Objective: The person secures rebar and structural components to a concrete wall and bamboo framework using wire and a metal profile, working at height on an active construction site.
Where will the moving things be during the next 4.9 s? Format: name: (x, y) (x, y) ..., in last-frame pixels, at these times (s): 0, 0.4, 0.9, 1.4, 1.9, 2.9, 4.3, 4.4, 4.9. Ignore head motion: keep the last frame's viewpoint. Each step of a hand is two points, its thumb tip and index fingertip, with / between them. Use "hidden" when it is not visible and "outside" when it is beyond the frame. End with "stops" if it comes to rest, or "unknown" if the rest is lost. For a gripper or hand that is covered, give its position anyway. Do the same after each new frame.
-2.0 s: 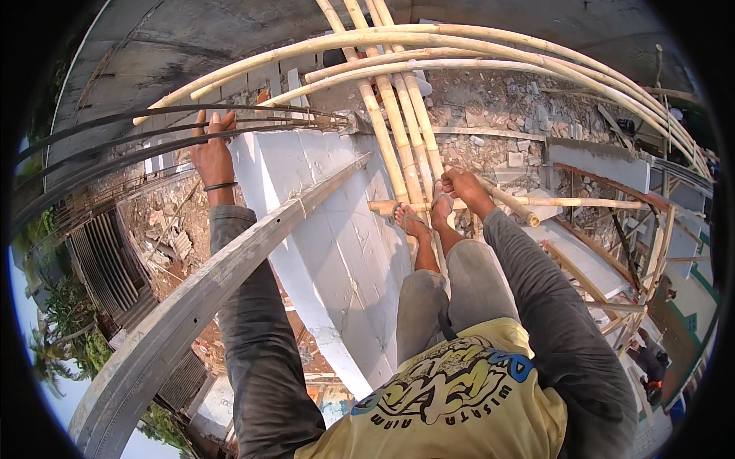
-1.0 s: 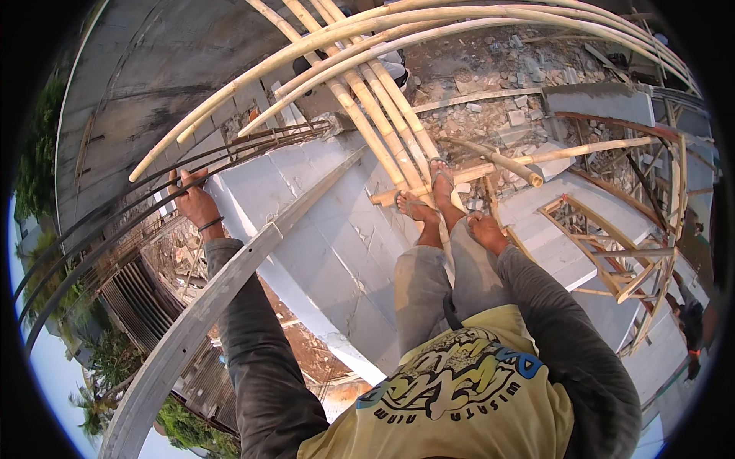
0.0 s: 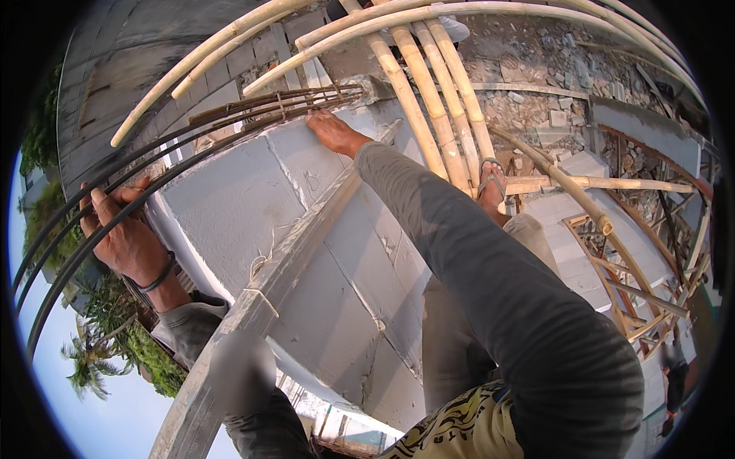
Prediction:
bundle of steel rebar rods: (136, 178) (155, 166) (155, 169) (129, 186) (89, 190) (87, 172) (96, 195) (91, 188) (140, 176)
left hand: (99, 195)/(101, 181) (96, 200)/(95, 180) (100, 194)/(102, 177) (104, 192)/(101, 169) (128, 163)/(129, 146) (131, 171)/(132, 156) (124, 171)/(126, 157) (118, 155)/(121, 142) (109, 185)/(111, 169)
right hand: (310, 127)/(304, 122) (307, 118)/(308, 123) (311, 120)/(311, 123) (398, 144)/(397, 144) (623, 326)/(614, 325) (432, 148)/(435, 141) (523, 286)/(525, 283) (522, 280)/(526, 270) (523, 263)/(531, 256)

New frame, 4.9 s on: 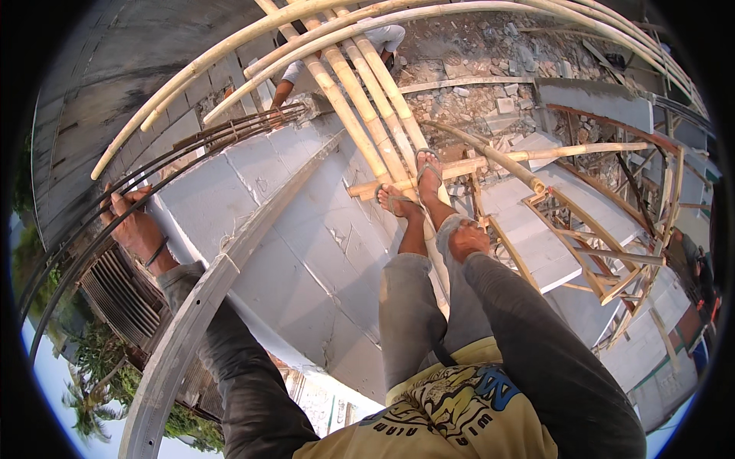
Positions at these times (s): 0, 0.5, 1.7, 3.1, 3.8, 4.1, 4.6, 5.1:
right hand: (457, 230)/(466, 224) (392, 95)/(413, 89) (456, 239)/(461, 229) (456, 231)/(460, 223) stops

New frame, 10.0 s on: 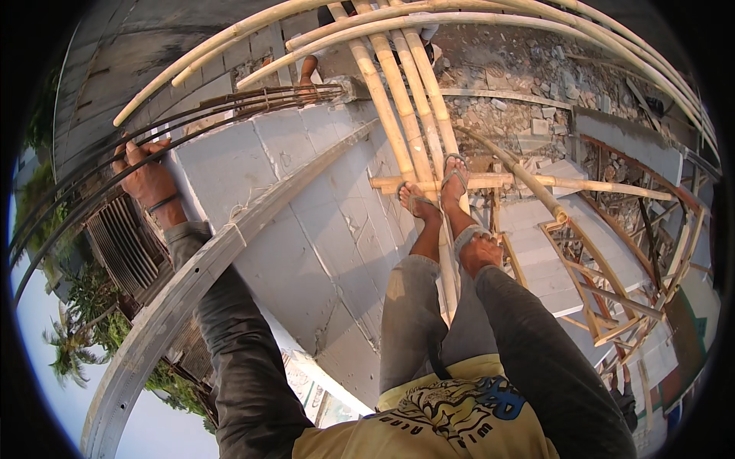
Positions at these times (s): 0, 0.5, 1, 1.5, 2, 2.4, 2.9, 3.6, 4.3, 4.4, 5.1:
bundle of steel rebar rods: (152, 141) (153, 140) (153, 140) (153, 141) (161, 137) (161, 138) (161, 137) (162, 137) (161, 131) (161, 131) (167, 133)

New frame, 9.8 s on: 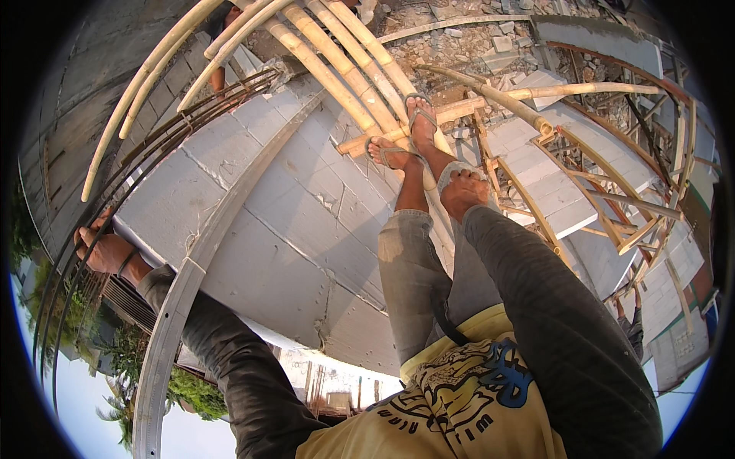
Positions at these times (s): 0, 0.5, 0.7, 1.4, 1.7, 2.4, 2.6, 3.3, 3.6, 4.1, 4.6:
left hand: (83, 227)/(83, 224) (84, 227)/(84, 223) (84, 228)/(84, 223) (83, 229)/(84, 224) (83, 236)/(83, 225) (84, 228)/(84, 222) (84, 224)/(83, 219) (88, 225)/(99, 213) (88, 226)/(93, 214) (86, 226)/(85, 221) (86, 226)/(88, 217)

